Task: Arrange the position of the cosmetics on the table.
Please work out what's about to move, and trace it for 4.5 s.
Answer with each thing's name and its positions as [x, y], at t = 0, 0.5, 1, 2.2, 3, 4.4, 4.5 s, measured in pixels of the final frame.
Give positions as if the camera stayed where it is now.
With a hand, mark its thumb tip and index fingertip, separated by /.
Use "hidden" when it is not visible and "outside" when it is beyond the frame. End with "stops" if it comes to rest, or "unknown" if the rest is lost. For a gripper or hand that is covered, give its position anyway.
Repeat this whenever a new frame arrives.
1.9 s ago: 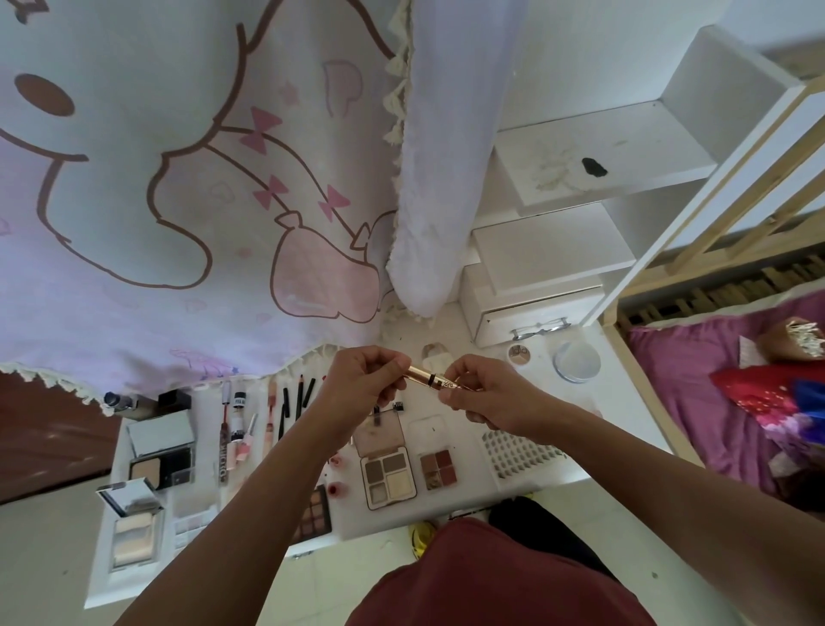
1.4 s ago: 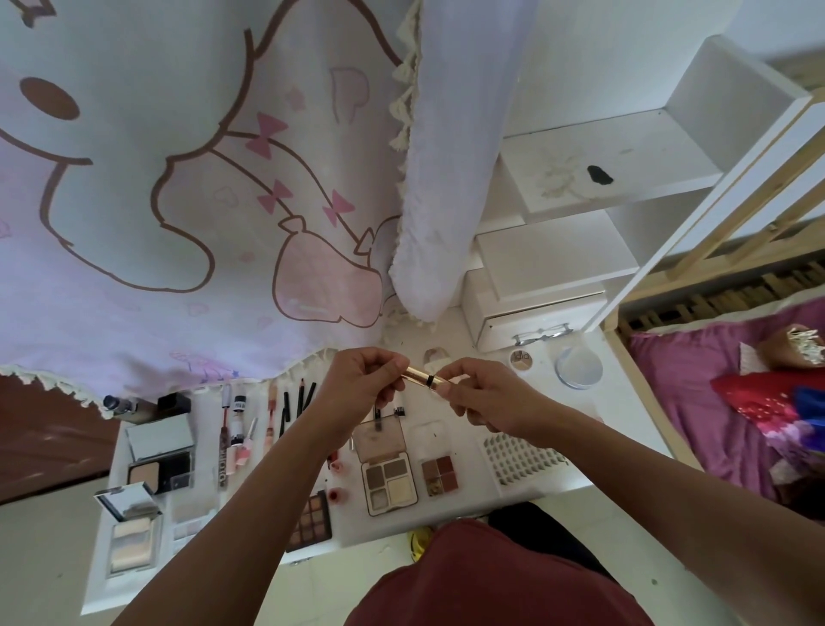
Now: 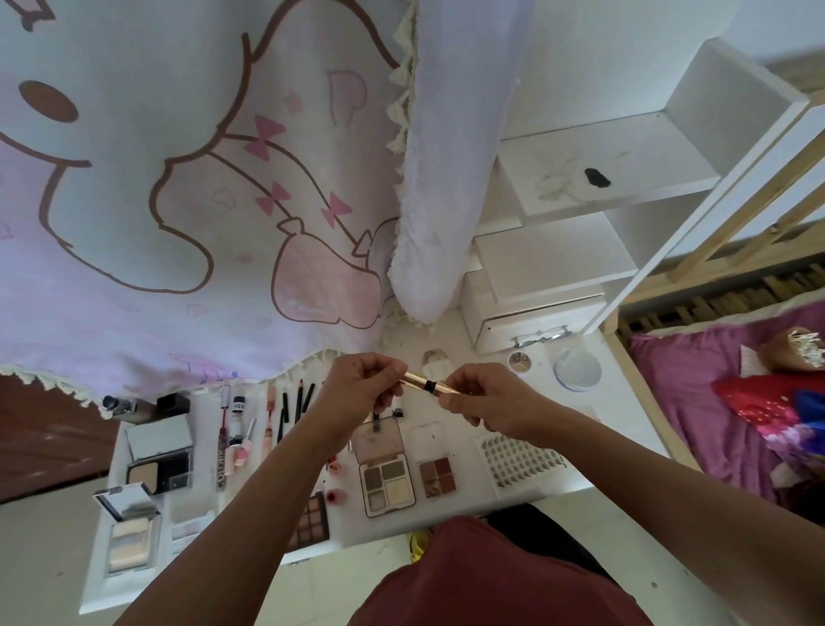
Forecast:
gold mascara tube: [447, 391] [444, 393] [439, 394] [450, 407] [410, 410] stops
gold mascara cap with wand: [412, 378] [410, 380] [404, 382] [403, 358] [403, 353] [406, 345] [406, 345]
cream-white squat bottle: [440, 369] [440, 369] [440, 369] [440, 369] [440, 369] [455, 357] [450, 354]
white and rose-gold bottle cap: [434, 355] [434, 355] [434, 355] [434, 355] [434, 355] [472, 329] [475, 330]
left hand: [401, 367]/[408, 373] [398, 368]/[405, 374] [391, 369]/[399, 376] [395, 343]/[397, 341] [406, 342]/[402, 338] [388, 357]/[390, 360] [394, 354]/[397, 360]
right hand: [439, 399]/[444, 400] [438, 394]/[443, 405] [432, 396]/[436, 406] [430, 395]/[439, 397] [402, 380]/[418, 386] [452, 350]/[460, 342] [460, 342]/[463, 343]

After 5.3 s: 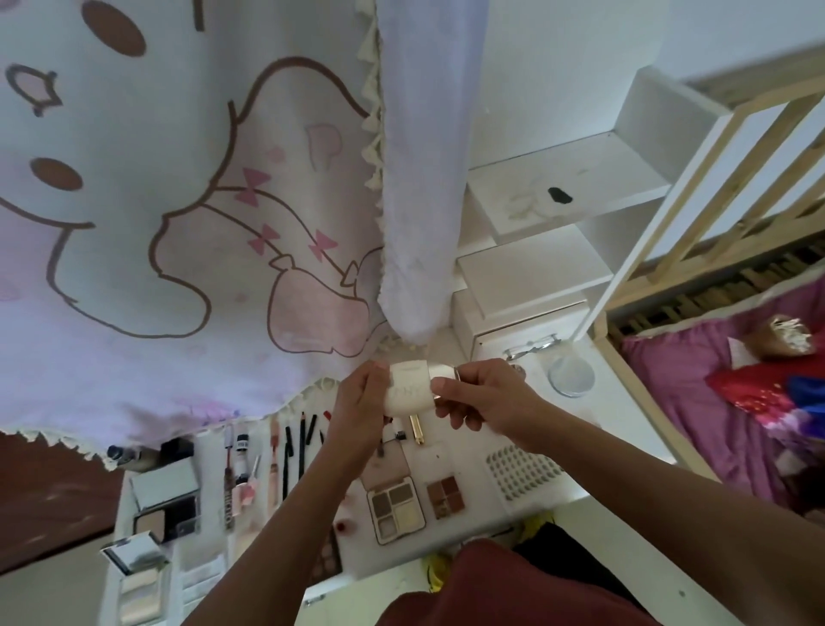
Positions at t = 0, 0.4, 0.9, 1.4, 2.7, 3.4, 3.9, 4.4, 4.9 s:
cream-white squat bottle: [407, 387] [404, 396] [401, 396] [407, 398] [394, 397] [395, 401] [424, 397] [430, 384] [423, 370]
white and rose-gold bottle cap: [443, 381] [440, 388] [434, 387] [443, 394] [437, 392] [437, 382] [472, 370] [497, 390] [525, 401]
left hand: [381, 367]/[393, 388] [386, 367]/[402, 394] [377, 363]/[389, 394] [384, 368]/[396, 397] [374, 365]/[387, 394] [378, 377]/[396, 397] [423, 408]/[425, 401] [444, 393]/[432, 391] [433, 383]/[414, 383]
right hand: [433, 384]/[436, 402] [438, 402]/[430, 385] [433, 400]/[426, 386] [441, 378]/[435, 410] [432, 382]/[428, 397] [437, 393]/[432, 379] [476, 372]/[459, 357] [496, 387]/[480, 383] [518, 395]/[514, 394]

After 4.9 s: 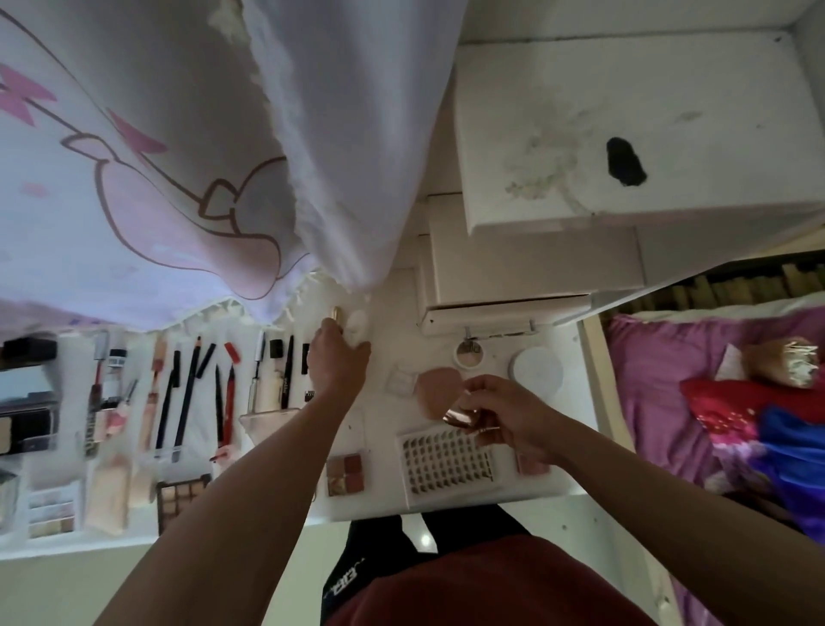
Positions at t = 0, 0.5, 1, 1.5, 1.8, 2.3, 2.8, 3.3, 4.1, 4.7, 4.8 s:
white and rose-gold bottle cap: [462, 416] [442, 408] [383, 372] [362, 370] stops
small clear square case: [402, 381] [402, 381] [402, 381] [402, 381] [398, 377] [391, 355] [341, 365] [278, 393] [269, 432] [331, 418] [347, 419]
left hand: [365, 345]/[342, 338] [372, 327]/[343, 335] [295, 354]/[282, 348] [268, 394]/[256, 387] [290, 394]/[280, 387] [280, 402]/[272, 392] [276, 406]/[285, 369] [211, 426]/[233, 392] [199, 478]/[224, 428] [289, 453]/[290, 431] [310, 449]/[310, 429]
right hand: [457, 402]/[455, 395] [446, 409]/[454, 396] [374, 382]/[380, 362] [372, 364]/[376, 348] [394, 392]/[398, 355] [392, 360]/[396, 369] [339, 375]/[335, 370] [279, 424]/[286, 399] [262, 479]/[271, 445] [354, 400]/[352, 400] [366, 396]/[364, 397]

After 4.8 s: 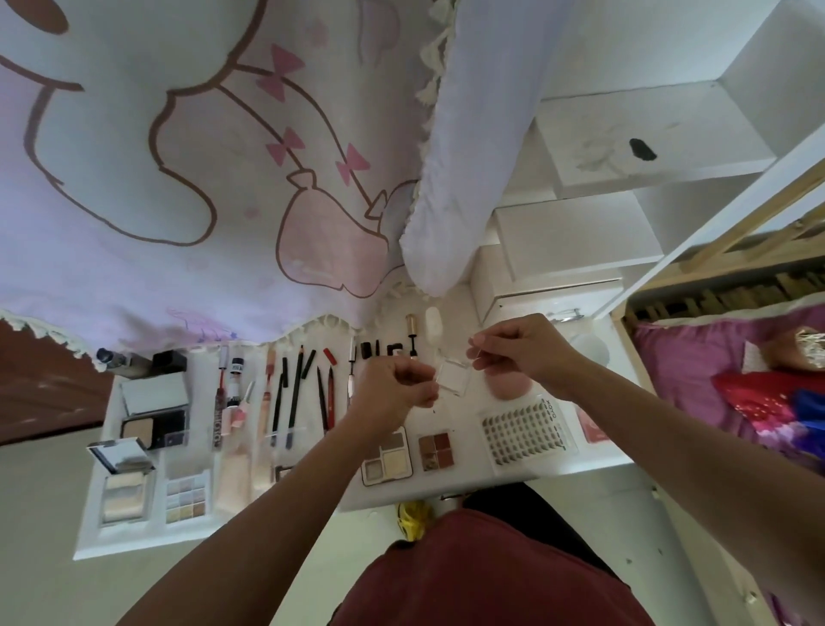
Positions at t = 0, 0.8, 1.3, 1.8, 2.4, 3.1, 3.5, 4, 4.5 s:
small clear square case: [452, 376] [461, 406] stops
rounded pink compact: [507, 381] [507, 381] [507, 381] [508, 375] [521, 349] [563, 325] [567, 316] [579, 311] [562, 317]
left hand: [434, 389]/[432, 375] [431, 413]/[426, 407] [437, 403]/[431, 397] [439, 398]/[432, 394] [449, 376]/[443, 370] [559, 337]/[521, 308] [550, 320]/[513, 310] [554, 331]/[532, 293] [516, 307]/[507, 300]
right hand: [477, 341]/[472, 346] [459, 375]/[453, 378] [490, 358]/[485, 356] [498, 387]/[521, 351] [505, 358]/[510, 340] [556, 313]/[534, 325] [576, 325]/[546, 307] [589, 313]/[559, 300] [557, 309]/[539, 279]

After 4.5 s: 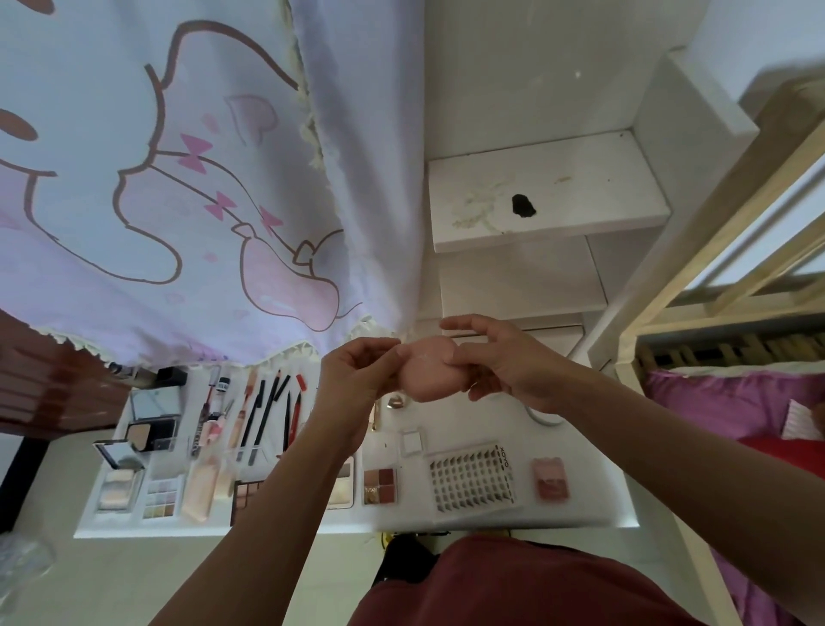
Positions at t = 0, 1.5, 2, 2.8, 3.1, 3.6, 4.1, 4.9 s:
rounded pink compact: [432, 368] [427, 357] [426, 368] [454, 425] [445, 418] [440, 407] [442, 409] [441, 416]
left hand: [403, 354]/[401, 345] [420, 364]/[406, 341] [418, 381]/[407, 348] [450, 463]/[435, 419] [444, 450]/[434, 425] [454, 419]/[443, 422] [435, 424]/[423, 417] [410, 439]/[413, 428]
right hand: [442, 358]/[436, 326] [444, 368]/[435, 345] [447, 368]/[436, 351] [475, 371]/[468, 377] [461, 374]/[457, 374] [449, 370]/[454, 372] [481, 377]/[484, 394] [482, 407]/[484, 380]

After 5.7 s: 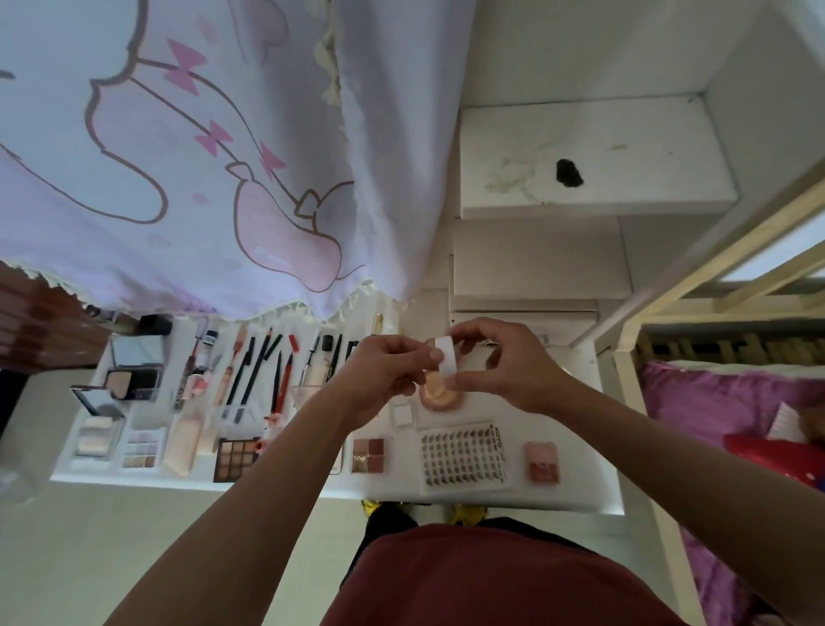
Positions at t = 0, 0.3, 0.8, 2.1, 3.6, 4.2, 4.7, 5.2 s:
round three-shade concealer pot: [442, 355] [435, 361] [435, 358] [443, 364] [434, 368] [429, 365] [455, 378] [487, 390]
round white-rimmed clear lid: [449, 355] [442, 361] [441, 357] [453, 362] [446, 367] [481, 363] [533, 369] [565, 388]
left hand: [441, 361]/[437, 362] [434, 367]/[428, 368] [435, 361]/[433, 363] [445, 368]/[442, 368] [434, 372]/[433, 370] [416, 361]/[443, 346] [468, 402]/[457, 364] [492, 408]/[487, 376]
right hand: [449, 385]/[447, 336] [440, 392]/[439, 345] [439, 388]/[439, 332] [448, 391]/[451, 342] [440, 396]/[441, 344] [474, 390]/[479, 347] [523, 390]/[530, 357] [553, 406]/[562, 381]

